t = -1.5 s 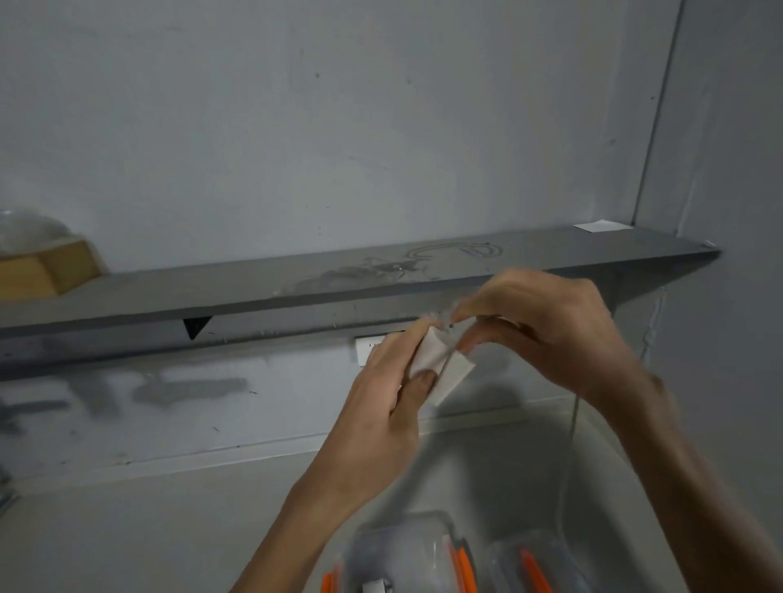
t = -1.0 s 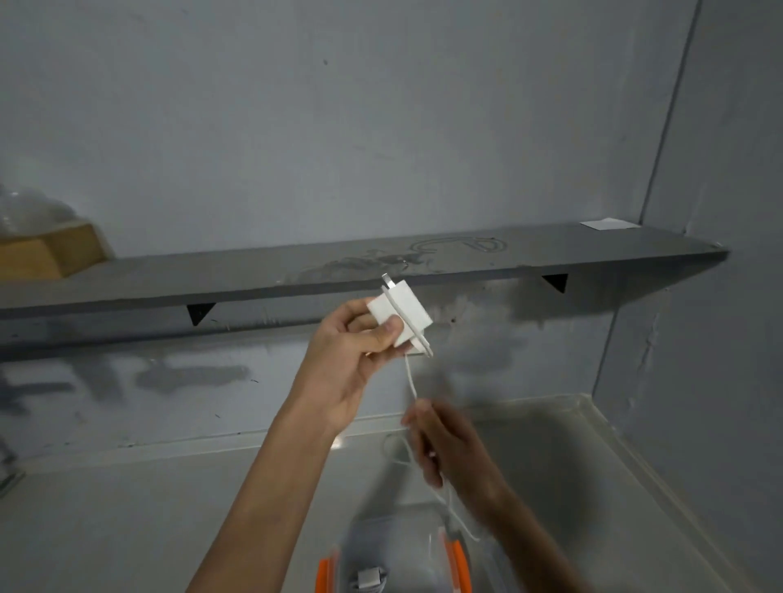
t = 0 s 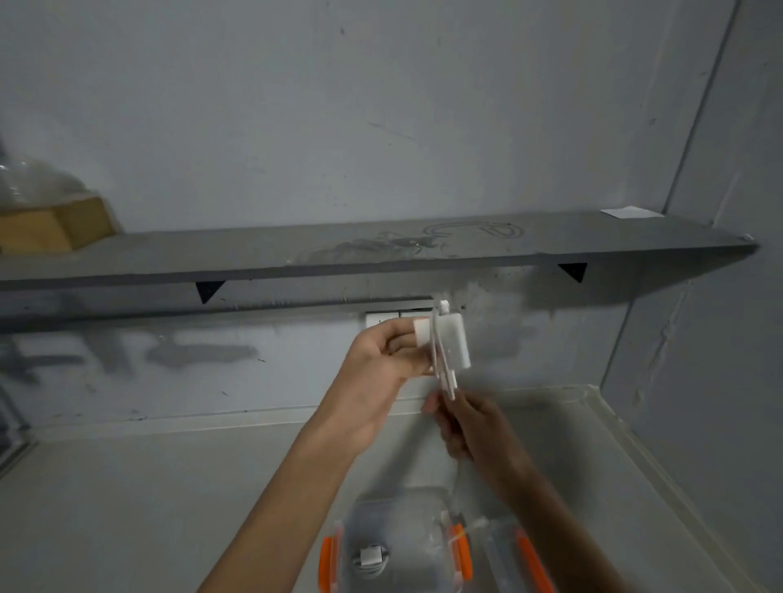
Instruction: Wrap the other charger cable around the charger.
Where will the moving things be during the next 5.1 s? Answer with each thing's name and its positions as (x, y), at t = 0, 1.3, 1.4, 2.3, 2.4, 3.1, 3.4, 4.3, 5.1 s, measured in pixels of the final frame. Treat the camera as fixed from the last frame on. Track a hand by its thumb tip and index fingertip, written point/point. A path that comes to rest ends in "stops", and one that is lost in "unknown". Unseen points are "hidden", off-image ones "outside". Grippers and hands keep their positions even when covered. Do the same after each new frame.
white charger with cable: (445, 342) (426, 358) (411, 342) (460, 426) (453, 418) (432, 435) (466, 447) (357, 414) (336, 451)
left hand: (434, 354)/(438, 328) (413, 372)/(422, 344) (398, 359)/(406, 337) (446, 431)/(467, 392) (437, 430)/(455, 390) (415, 437)/(428, 404) (448, 452)/(471, 401) (343, 424)/(330, 410) (331, 397)/(336, 418)
right hand: (442, 387)/(426, 417) (442, 401)/(433, 429) (424, 435)/(413, 460) (463, 370)/(464, 383) (448, 395)/(449, 410) (496, 411)/(487, 411) (479, 372)/(469, 374) (376, 425)/(374, 382) (383, 428)/(378, 425)

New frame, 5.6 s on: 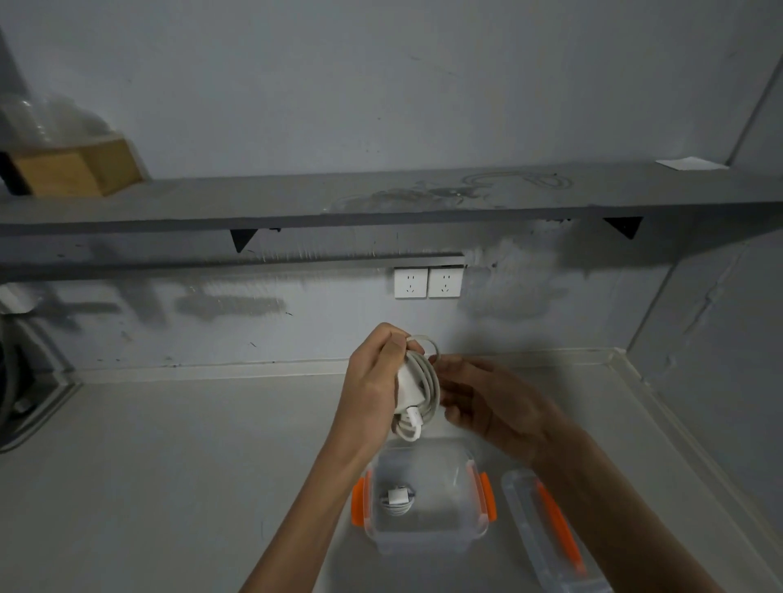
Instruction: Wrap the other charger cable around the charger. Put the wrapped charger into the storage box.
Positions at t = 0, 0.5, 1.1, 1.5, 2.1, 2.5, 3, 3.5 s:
white charger with cable: (414, 390) (416, 396) (371, 368) (359, 387) (396, 395) (429, 414) (415, 478) (435, 527)
left hand: (399, 336)/(413, 359) (395, 349)/(413, 367) (330, 338)/(346, 329) (302, 358)/(330, 365) (390, 387)/(376, 363) (445, 403)/(420, 378) (426, 458)/(425, 452) (436, 500)/(434, 505)
right hand: (431, 366)/(417, 367) (424, 374)/(412, 388) (389, 381)/(380, 368) (377, 390)/(372, 372) (428, 394)/(430, 374) (450, 421)/(448, 383) (432, 464)/(424, 452) (470, 499)/(476, 470)

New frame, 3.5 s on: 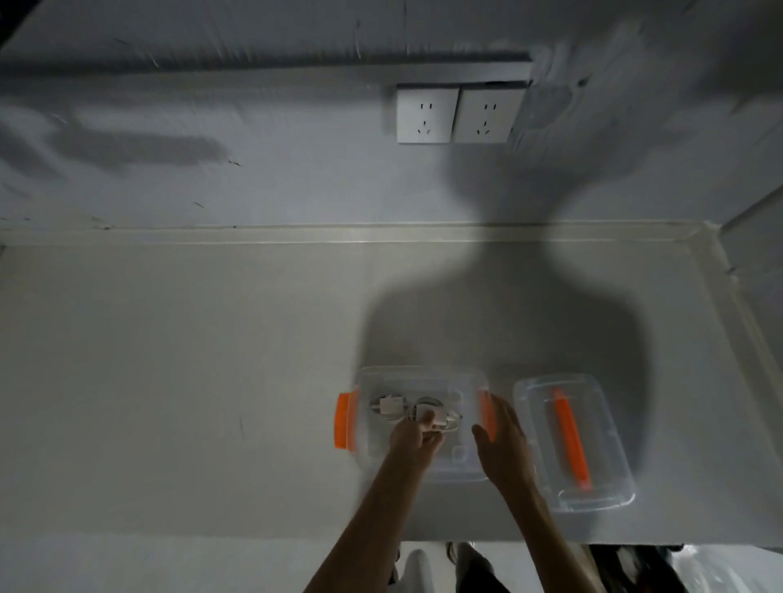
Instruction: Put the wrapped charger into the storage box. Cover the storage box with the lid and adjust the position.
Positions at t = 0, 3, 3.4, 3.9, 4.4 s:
left hand: (436, 420)/(434, 418) (399, 409)/(401, 400) (546, 467)/(561, 467) (580, 489)/(569, 489) (592, 452)/(543, 421)
right hand: (478, 428)/(490, 394) (449, 402)/(445, 399) (604, 426)/(596, 425) (581, 387)/(570, 379) (656, 444)/(649, 431)

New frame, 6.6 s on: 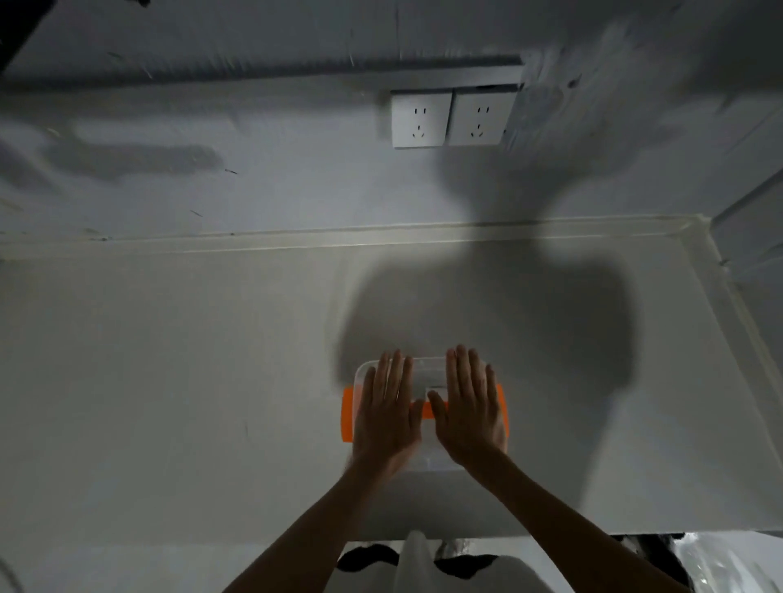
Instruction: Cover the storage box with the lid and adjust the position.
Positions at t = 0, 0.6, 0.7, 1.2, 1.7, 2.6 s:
clear storage box with orange latches: (426, 421) (426, 421) (426, 421) (424, 414) (426, 410) (417, 357)
clear lid with orange handle: (427, 411) (422, 406) (422, 405) (422, 409) (425, 405) (417, 353)
left hand: (419, 397)/(404, 363) (372, 398)/(331, 370) (374, 417)/(348, 404) (365, 424)/(354, 407) (366, 422)/(350, 401) (401, 420)/(396, 379)
right hand: (435, 390)/(459, 353) (466, 401)/(512, 359) (464, 410)/(513, 382) (464, 407)/(520, 393) (470, 405)/(495, 394) (441, 399)/(444, 375)

